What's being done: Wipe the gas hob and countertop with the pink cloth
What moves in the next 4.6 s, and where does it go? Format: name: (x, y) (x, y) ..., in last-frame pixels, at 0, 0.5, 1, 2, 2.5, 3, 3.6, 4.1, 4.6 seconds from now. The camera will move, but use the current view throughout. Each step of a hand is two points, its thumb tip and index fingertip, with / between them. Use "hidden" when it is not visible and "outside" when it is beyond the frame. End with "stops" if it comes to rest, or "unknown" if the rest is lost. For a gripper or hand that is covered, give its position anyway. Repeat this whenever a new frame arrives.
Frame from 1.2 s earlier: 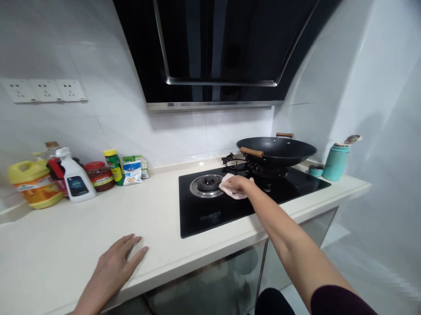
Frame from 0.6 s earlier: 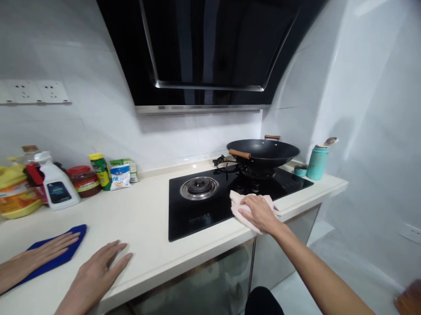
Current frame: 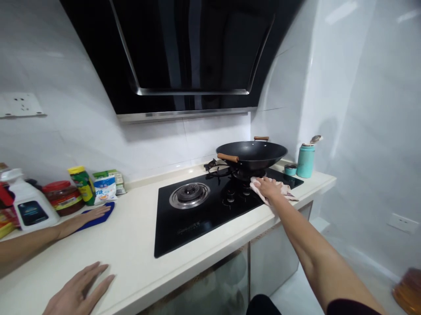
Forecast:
pink cloth: (272, 191) (257, 213) (253, 206) (150, 267) (214, 252) (202, 259) (186, 268) (139, 310) (166, 281)
left hand: (108, 278)/(107, 269) (110, 278)/(108, 268) (111, 278)/(109, 267) (105, 277)/(109, 269) (105, 277)/(109, 271) (108, 278)/(111, 272) (109, 279)/(110, 270) (127, 301)/(133, 275) (169, 304)/(179, 260)
right hand: (257, 183)/(257, 180) (244, 203)/(244, 201) (239, 198)/(240, 199) (110, 294)/(124, 269) (197, 250)/(201, 245) unknown

